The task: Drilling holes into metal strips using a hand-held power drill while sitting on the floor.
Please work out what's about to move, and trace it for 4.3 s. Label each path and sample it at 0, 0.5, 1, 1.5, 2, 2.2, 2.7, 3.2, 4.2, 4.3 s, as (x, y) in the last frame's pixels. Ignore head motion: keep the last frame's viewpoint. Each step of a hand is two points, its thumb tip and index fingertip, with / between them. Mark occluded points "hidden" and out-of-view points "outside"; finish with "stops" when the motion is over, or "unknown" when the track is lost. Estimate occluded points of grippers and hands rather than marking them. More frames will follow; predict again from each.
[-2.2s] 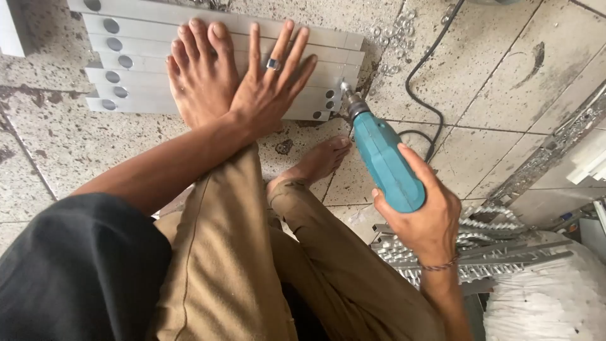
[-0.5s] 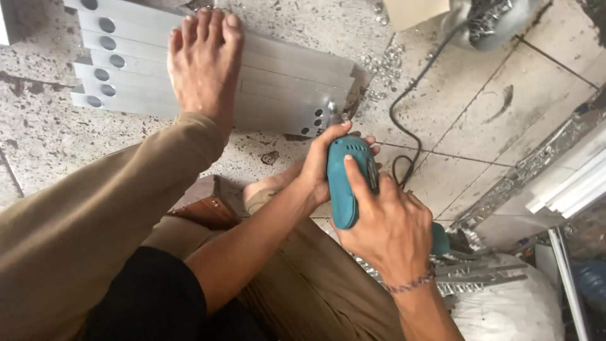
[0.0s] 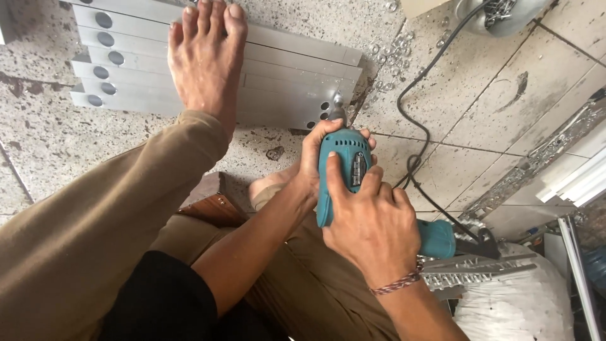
teal corded power drill: (343, 169) (345, 173) (331, 162) (354, 154) (362, 149) (358, 153) (363, 150) (369, 157) (364, 181) (363, 183)
left hand: (335, 122)/(364, 132) (339, 130)/(354, 122) (326, 120)/(354, 130) (340, 111)/(350, 111) (345, 105)/(355, 108) (341, 108)/(348, 110) (342, 107)/(350, 116) (361, 107)/(352, 122) (367, 129)/(358, 136) (367, 130)/(358, 138)
right hand: (336, 202)/(335, 152) (333, 201)/(341, 163) (320, 194)/(320, 149) (347, 189)/(356, 135) (352, 184)/(365, 131) (348, 185)/(362, 128) (354, 183)/(366, 127) (357, 187)/(383, 137) (354, 205)/(381, 169) (355, 204)/(380, 170)

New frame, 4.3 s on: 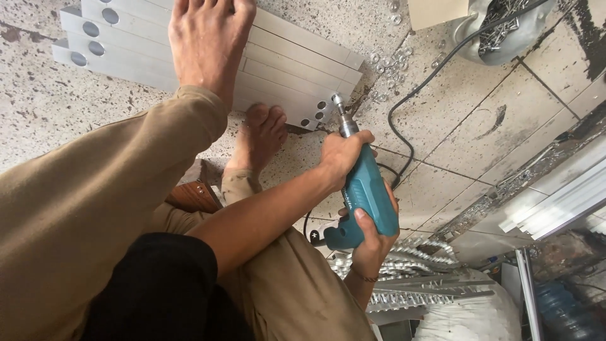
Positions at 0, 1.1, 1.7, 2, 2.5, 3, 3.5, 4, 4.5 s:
teal corded power drill: (367, 189) (398, 231) (377, 181) (377, 168) (377, 156) (370, 125) (381, 124) (358, 125) (366, 140)
left hand: (380, 139)/(367, 145) (373, 174)/(389, 149) (378, 127)/(374, 130) (375, 112)/(371, 117) (360, 100)/(370, 104) (343, 91)/(366, 97) (353, 91)/(369, 90) (333, 76)/(356, 91) (344, 95)/(356, 87)
right hand: (360, 208)/(386, 180) (385, 261)/(416, 237) (359, 210)/(398, 172) (356, 199)/(395, 154) (359, 189)/(392, 140) (363, 161)/(382, 111) (374, 161)/(388, 111) (344, 153)/(366, 101) (346, 171)/(376, 120)

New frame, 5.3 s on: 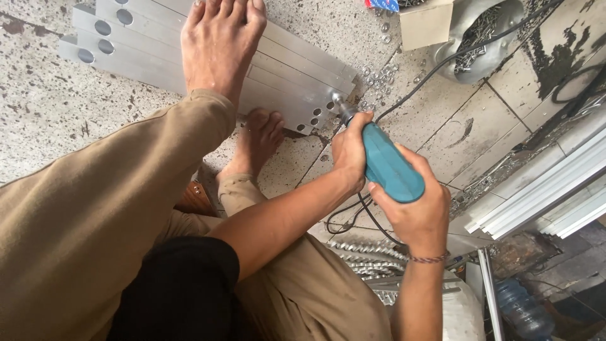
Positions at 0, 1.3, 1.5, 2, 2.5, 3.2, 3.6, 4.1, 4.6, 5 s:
teal corded power drill: (387, 161) (348, 159) (346, 159) (346, 159) (345, 156) (369, 160) (381, 163) (378, 174) (365, 185) (364, 180)
left hand: (370, 112)/(374, 133) (340, 116)/(358, 123) (337, 117)/(370, 135) (338, 117)/(357, 128) (337, 114)/(369, 134) (354, 114)/(381, 131) (368, 111)/(375, 124) (379, 128)/(364, 134) (372, 137)/(365, 146) (368, 130)/(361, 138)
right hand: (374, 181)/(399, 143) (333, 192)/(364, 146) (331, 194)/(361, 146) (331, 190)/(362, 145) (332, 187)/(361, 141) (362, 189)/(387, 145) (366, 187)/(392, 145) (368, 200)/(393, 165) (359, 211)/(381, 181) (352, 204)/(382, 174)

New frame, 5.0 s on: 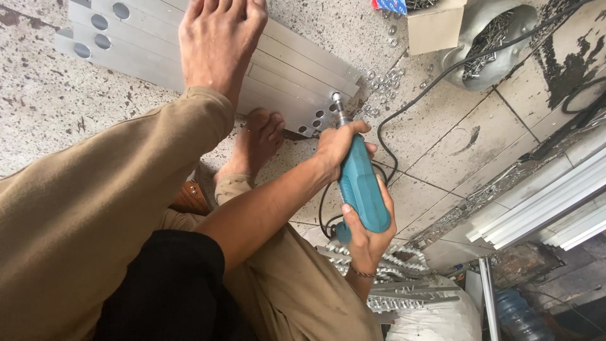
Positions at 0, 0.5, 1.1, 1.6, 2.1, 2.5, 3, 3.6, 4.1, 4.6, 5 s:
teal corded power drill: (362, 182) (368, 178) (367, 167) (369, 146) (353, 143) (355, 144) (355, 145) (353, 144) (355, 144) (377, 158) (383, 166)
left hand: (369, 130)/(361, 138) (375, 125)/(369, 132) (372, 112)/(366, 124) (354, 98)/(366, 107) (342, 101)/(378, 117) (343, 102)/(358, 107) (342, 103)/(368, 112) (341, 103)/(364, 109) (343, 103)/(360, 111) (369, 103)/(368, 120) (389, 108)/(377, 122)
right hand: (347, 205)/(380, 176) (349, 203)/(390, 175) (347, 193)/(385, 162) (348, 173)/(382, 134) (335, 171)/(371, 131) (336, 169)/(372, 132) (338, 172)/(372, 131) (337, 177)/(370, 132) (339, 174)/(372, 133) (356, 178)/(391, 144) (370, 186)/(399, 158)

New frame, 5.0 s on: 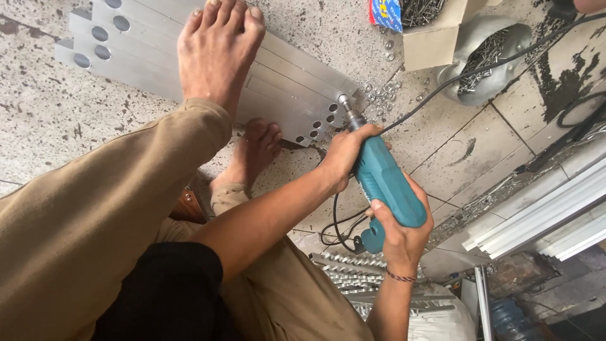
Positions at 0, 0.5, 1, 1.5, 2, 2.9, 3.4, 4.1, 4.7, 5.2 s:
teal corded power drill: (386, 180) (375, 190) (374, 189) (380, 182) (381, 169) (376, 153) (377, 155) (373, 149) (375, 149) (390, 149)
left hand: (393, 124)/(379, 135) (384, 135)/(377, 145) (380, 136)/(379, 145) (383, 124)/(379, 133) (379, 110)/(377, 122) (366, 105)/(374, 108) (368, 106)/(380, 115) (362, 101)/(371, 105) (364, 101)/(377, 108) (375, 100)/(381, 111)
right hand: (374, 201)/(401, 172) (374, 211)/(391, 187) (370, 208)/(382, 188) (371, 206)/(397, 177) (369, 188)/(401, 159) (361, 177)/(393, 142) (358, 183)/(393, 146) (356, 178)/(389, 139) (359, 177)/(392, 138) (373, 176)/(404, 137)

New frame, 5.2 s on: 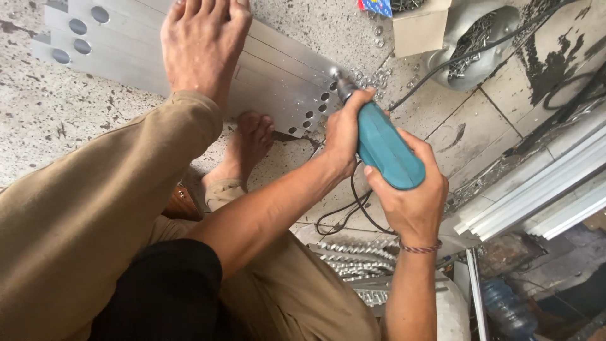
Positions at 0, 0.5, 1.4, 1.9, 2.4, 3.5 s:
teal corded power drill: (385, 144) (377, 168) (355, 216) (341, 248) (351, 226) (334, 227)
bunch of drilled aluminium strips: (182, 78) (182, 78) (182, 78) (182, 78) (182, 78) (209, 77)
left hand: (369, 93)/(376, 104) (391, 103)/(379, 126) (391, 172)/(388, 173) (392, 234)/(385, 236) (385, 153)/(384, 121) (164, 120)/(92, 63)
right hand: (369, 172)/(400, 130) (362, 189)/(395, 159) (331, 248)/(378, 219) (341, 264)/(343, 231) (337, 230)/(370, 228) (309, 191)/(356, 187)

